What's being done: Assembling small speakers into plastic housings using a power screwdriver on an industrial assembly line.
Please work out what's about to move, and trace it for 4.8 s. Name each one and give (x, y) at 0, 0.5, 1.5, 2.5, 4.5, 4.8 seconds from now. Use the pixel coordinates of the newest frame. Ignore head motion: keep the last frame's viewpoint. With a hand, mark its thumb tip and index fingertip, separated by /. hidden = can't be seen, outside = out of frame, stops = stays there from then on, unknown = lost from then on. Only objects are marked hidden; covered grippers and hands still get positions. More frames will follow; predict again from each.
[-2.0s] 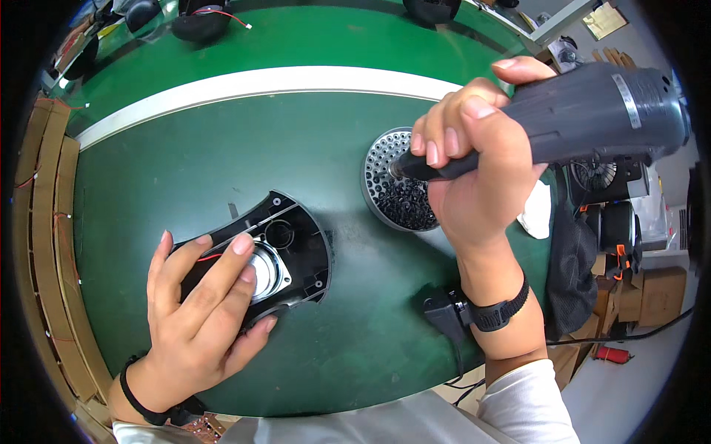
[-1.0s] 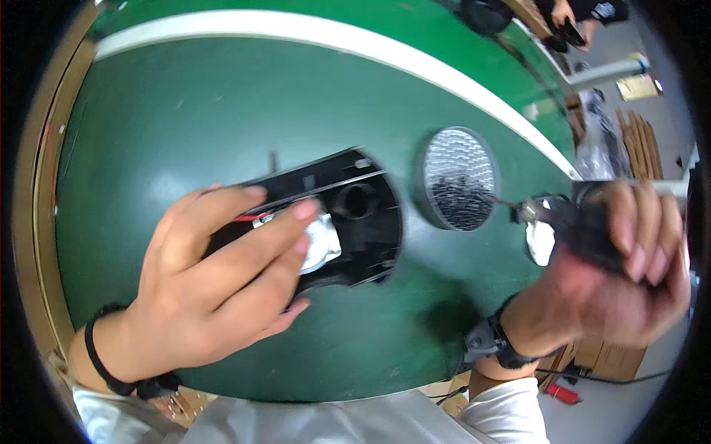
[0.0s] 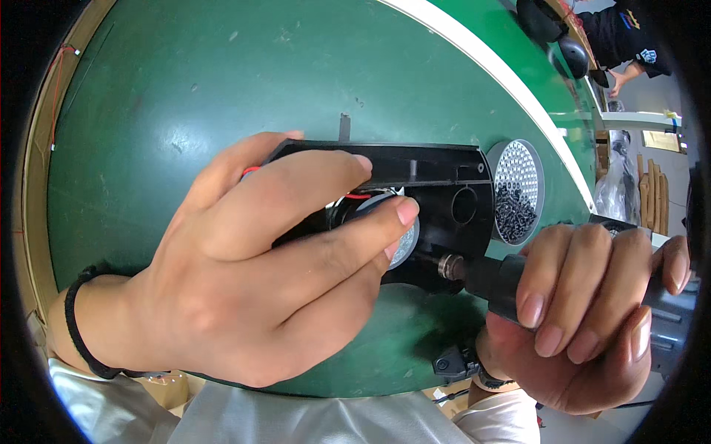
dark gray power screwdriver: (589, 302) (588, 303) (578, 316) (577, 322) (656, 289) (650, 279)
black plastic housing with speaker: (380, 213) (377, 213) (385, 217) (379, 207) outside hidden
left hand: (348, 288)/(353, 248) (326, 286)/(349, 247) (337, 298)/(394, 252) (342, 288)/(382, 241) outside unknown
right hand: (644, 328)/(660, 261) (631, 340)/(664, 262) (626, 335)/(650, 276) (617, 367)/(657, 306) (668, 264)/(672, 233) (665, 271)/(673, 243)

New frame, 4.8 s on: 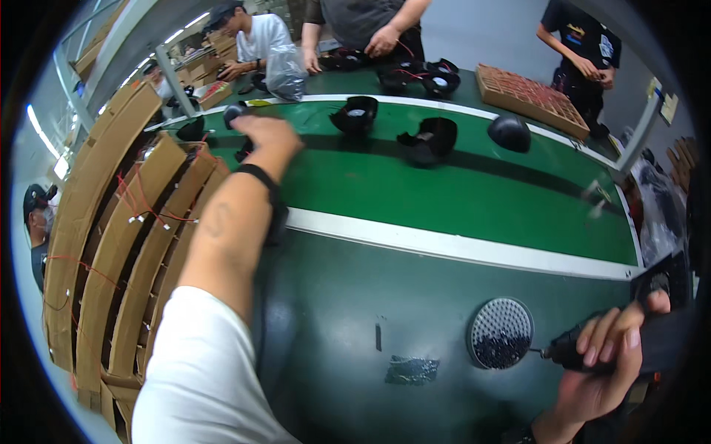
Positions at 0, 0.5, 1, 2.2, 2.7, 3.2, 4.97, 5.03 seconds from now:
dark gray power screwdriver: (622, 342) (622, 349) (601, 314) (601, 344) hidden hidden hidden hidden
black plastic housing with speaker: (246, 150) (279, 124) (409, 367) (414, 365) (412, 369) (415, 369) (431, 368) (425, 368)
left hand: (297, 142)/(267, 129) (289, 150)/(272, 129) (374, 403)/(409, 385) (387, 403)/(411, 365) (388, 389)/(405, 330) (397, 387)/(409, 330) (393, 390)/(425, 362) (393, 390)/(426, 362)
right hand: (636, 326)/(652, 283) (633, 330)/(644, 280) (577, 299)/(589, 254) (650, 344)/(646, 323) (424, 387)/(434, 361) (424, 385)/(441, 353) unknown

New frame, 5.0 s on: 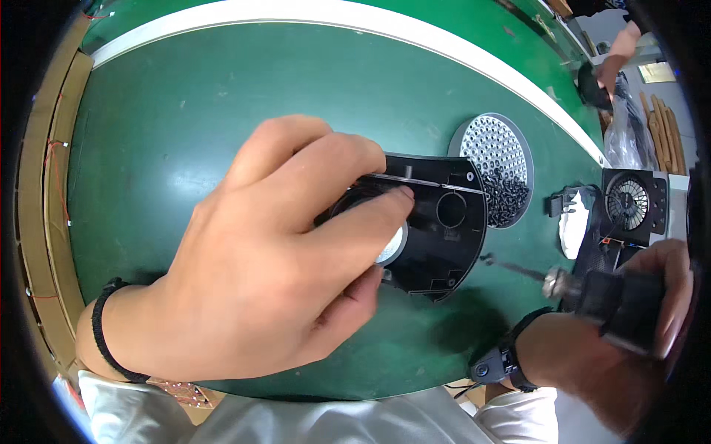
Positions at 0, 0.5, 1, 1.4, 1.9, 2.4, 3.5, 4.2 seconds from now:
dark gray power screwdriver: hidden (573, 321) (584, 311) (586, 301) (556, 300) (530, 328) (667, 188) (634, 163)
black plastic housing with speaker: (397, 225) (397, 222) (405, 223) (400, 225) (403, 225) (400, 230) (339, 201) (301, 172)
left hand: (342, 272)/(400, 212) (343, 272)/(402, 202) (345, 265)/(398, 194) (348, 264)/(394, 200) (349, 269)/(393, 209) (350, 276)/(410, 210) (303, 294)/(308, 218) (283, 249)/(317, 178)

